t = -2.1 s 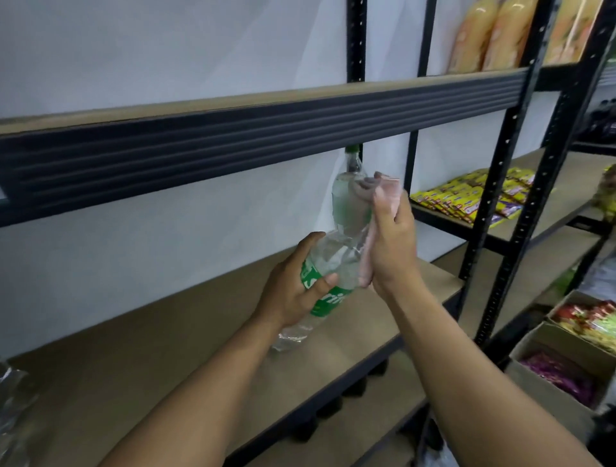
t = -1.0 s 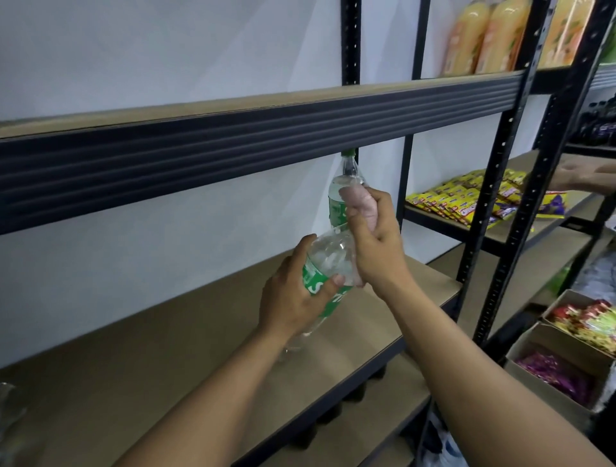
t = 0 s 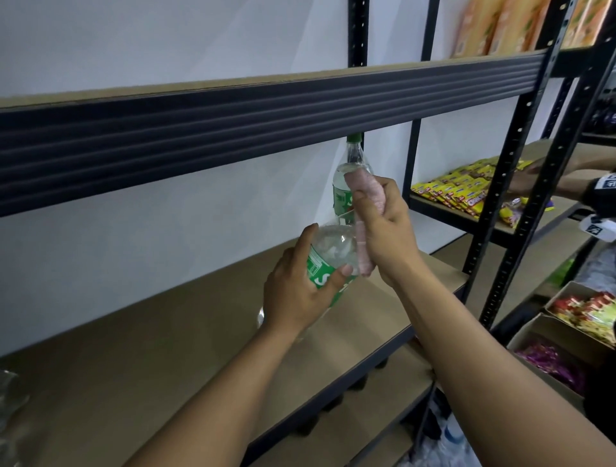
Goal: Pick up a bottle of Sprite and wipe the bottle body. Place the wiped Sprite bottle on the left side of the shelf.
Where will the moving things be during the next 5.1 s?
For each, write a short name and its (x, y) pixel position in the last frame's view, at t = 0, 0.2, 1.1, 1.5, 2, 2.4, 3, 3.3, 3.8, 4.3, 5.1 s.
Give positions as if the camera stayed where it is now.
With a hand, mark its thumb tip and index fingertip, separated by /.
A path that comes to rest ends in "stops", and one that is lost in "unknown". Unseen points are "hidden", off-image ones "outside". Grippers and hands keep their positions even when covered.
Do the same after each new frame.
clear Sprite bottle with green label: (329, 262) (325, 264) (262, 278) (252, 276) (253, 274) (254, 277) (122, 315) (45, 339) (13, 336) (4, 331) (3, 328)
folded pink cloth: (366, 198) (365, 197) (297, 271) (290, 286) (305, 297) (321, 304) stops
left hand: (347, 266)/(313, 225) (337, 259)/(312, 223) (263, 263)/(241, 233) (246, 255)/(232, 231) (247, 261)/(229, 233) (259, 311)/(230, 279) (138, 351)/(109, 323) (72, 380)/(32, 357) (35, 382)/outside (34, 381)/outside (64, 377)/outside
right hand: (356, 188)/(357, 181) (359, 191)/(362, 177) (300, 259)/(296, 240) (287, 277)/(281, 262) (302, 280)/(303, 271) (271, 303)/(272, 280) (156, 340)/(161, 305) (96, 366)/(108, 327) (76, 371)/(88, 327) (65, 368)/(77, 327) (73, 364)/(79, 331)

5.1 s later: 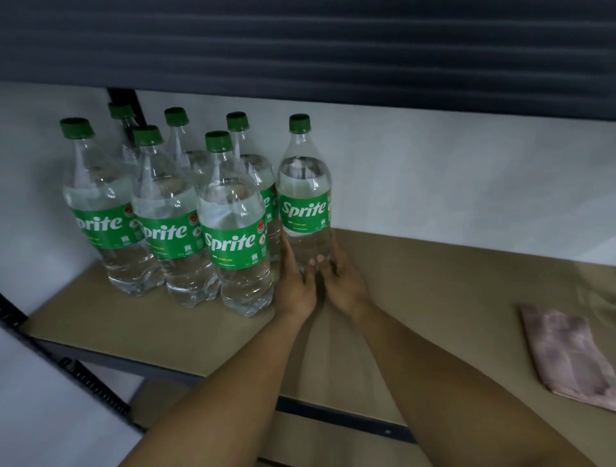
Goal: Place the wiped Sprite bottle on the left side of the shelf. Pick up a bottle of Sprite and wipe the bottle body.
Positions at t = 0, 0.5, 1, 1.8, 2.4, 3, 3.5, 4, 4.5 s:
clear Sprite bottle with green label: outside outside outside outside (560, 317) (567, 324) (553, 315) (568, 321) (572, 322)
folded pink cloth: (568, 354) (568, 354) (568, 354) (568, 354) (568, 354) (563, 336) (598, 366) (597, 358) outside
left hand: (313, 259)/(281, 232) (386, 280)/(397, 280) outside outside (553, 341)/(558, 246) outside/(552, 256) (581, 285)/(533, 254) outside/(555, 242) outside/(571, 242)
right hand: (321, 254)/(329, 232) (424, 272)/(425, 263) outside outside (583, 343)/outside (557, 354)/(559, 349) outside/(590, 359) outside/(586, 285) outside

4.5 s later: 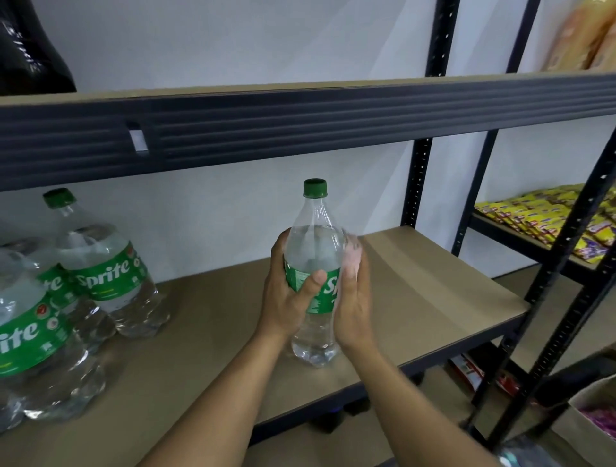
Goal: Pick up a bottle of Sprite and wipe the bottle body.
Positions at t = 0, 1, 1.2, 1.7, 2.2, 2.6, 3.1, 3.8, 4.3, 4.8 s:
folded pink cloth: (350, 265) (344, 212) (348, 259) (348, 219) (345, 205) (351, 307) (353, 262) (348, 304) (336, 216) (339, 228)
left hand: (327, 261)/(300, 228) (317, 266)/(284, 231) (326, 264)/(296, 228) (330, 261)/(301, 228) (325, 262)/(302, 233) (325, 261)/(304, 234) (324, 259)/(300, 234) (325, 259)/(291, 229) (315, 251)/(298, 227) (308, 251)/(295, 228)
right hand: (349, 254)/(341, 233) (350, 215)/(342, 197) (348, 253)/(343, 230) (351, 221)/(350, 199) (350, 205)/(336, 194) (354, 281)/(331, 270) (353, 254)/(343, 232) (356, 293)/(341, 276) (337, 216)/(346, 190) (332, 230)/(345, 203)

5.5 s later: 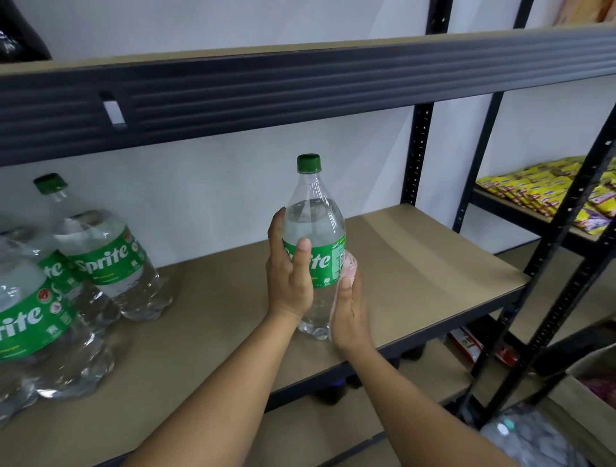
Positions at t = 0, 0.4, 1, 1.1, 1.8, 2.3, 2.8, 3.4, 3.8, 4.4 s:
folded pink cloth: (345, 279) (344, 277) (322, 177) (321, 181) (334, 195) (342, 278) (338, 194) (340, 208) (345, 257) (342, 283)
left hand: (302, 234)/(285, 212) (319, 236)/(278, 205) (303, 230)/(283, 204) (303, 229)/(282, 204) (304, 234)/(282, 206) (309, 236)/(279, 204) (309, 231)/(290, 207) (310, 228)/(289, 202) (307, 228)/(288, 203) (317, 237)/(280, 199)
right hand: (348, 271)/(341, 250) (346, 273)/(337, 253) (330, 170)/(328, 146) (327, 180)/(328, 151) (332, 196)/(337, 166) (336, 274)/(356, 248) (337, 196)/(357, 165) (337, 208)/(331, 191) (342, 244)/(336, 223) (344, 272)/(338, 253)

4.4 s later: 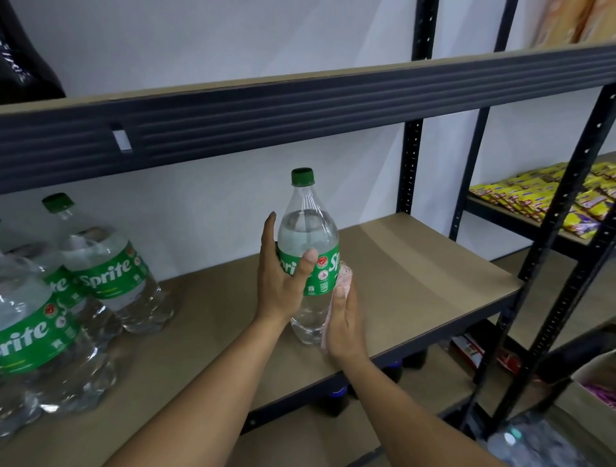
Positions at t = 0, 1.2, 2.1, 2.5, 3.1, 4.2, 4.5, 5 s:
clear Sprite bottle with green label: (309, 263) (311, 265) (326, 261) (375, 264) (376, 258) (334, 259) (307, 264) (307, 264)
folded pink cloth: (339, 291) (337, 282) (354, 256) (433, 195) (427, 182) (371, 206) (341, 262) (354, 284)
left hand: (312, 247)/(277, 212) (297, 241)/(285, 220) (319, 239)/(307, 212) (387, 258)/(371, 219) (399, 258)/(365, 220) (337, 231)/(326, 209) (297, 239)/(286, 218) (296, 243)/(282, 220)
right hand: (341, 280)/(335, 263) (334, 271)/(340, 242) (352, 241)/(344, 231) (414, 178)/(417, 179) (410, 174)/(410, 174) (367, 203)/(368, 188) (339, 257)/(333, 240) (350, 284)/(363, 268)

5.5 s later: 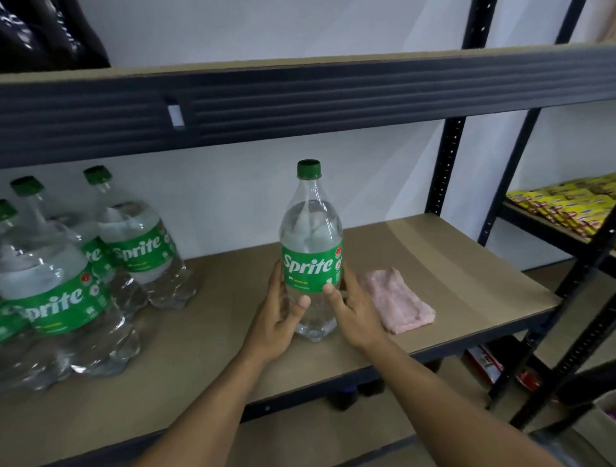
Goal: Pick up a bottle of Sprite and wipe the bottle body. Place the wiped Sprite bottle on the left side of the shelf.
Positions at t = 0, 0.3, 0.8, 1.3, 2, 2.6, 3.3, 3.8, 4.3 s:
clear Sprite bottle with green label: (312, 258) (237, 266) (151, 279) (140, 281) (137, 285) stops
folded pink cloth: (397, 299) (397, 299) (397, 299) (397, 299) (397, 299) (388, 298) (397, 351) outside (306, 437)
left hand: (313, 289)/(288, 252) (241, 298)/(217, 267) (158, 316)/(116, 292) (146, 325)/(108, 305) (281, 302)/(276, 298) (369, 288)/(367, 296) (382, 324)/(382, 317) (319, 436)/(319, 436) (297, 429)/(284, 399)
right hand: (326, 278)/(325, 259) (252, 286)/(266, 261) (174, 308)/(187, 284) (164, 322)/(178, 286) (301, 273)/(296, 271) (401, 283)/(410, 300) (398, 320)/(404, 315) (341, 439)/(350, 410) (312, 425)/(316, 397)

